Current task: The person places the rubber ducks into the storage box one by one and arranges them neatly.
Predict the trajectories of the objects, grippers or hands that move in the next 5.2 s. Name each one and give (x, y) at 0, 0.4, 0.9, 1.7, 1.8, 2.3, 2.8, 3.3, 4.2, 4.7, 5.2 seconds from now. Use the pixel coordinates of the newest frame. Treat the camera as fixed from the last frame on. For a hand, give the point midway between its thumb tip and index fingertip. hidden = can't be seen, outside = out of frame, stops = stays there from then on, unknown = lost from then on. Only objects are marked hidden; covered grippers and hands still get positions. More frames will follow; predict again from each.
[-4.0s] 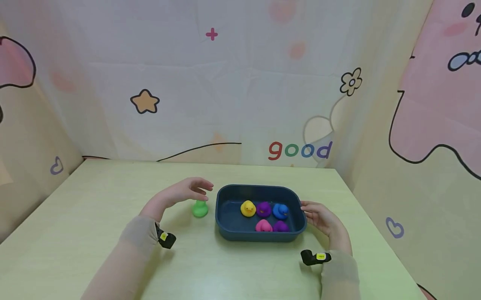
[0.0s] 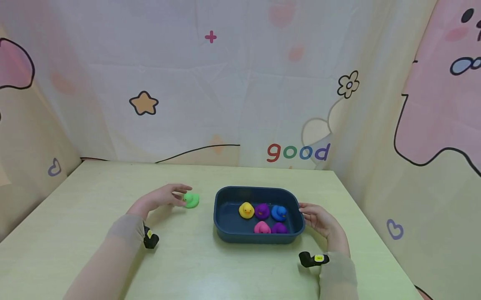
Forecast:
green rubber duck: (191, 200) (191, 200) (191, 201) (186, 191) (185, 191) (186, 188) (193, 184) (215, 184) (245, 215) (247, 223) hidden
left hand: (196, 193) (197, 195) (199, 196) (195, 189) (195, 188) (194, 185) (202, 182) (222, 183) (250, 211) (251, 220) unknown

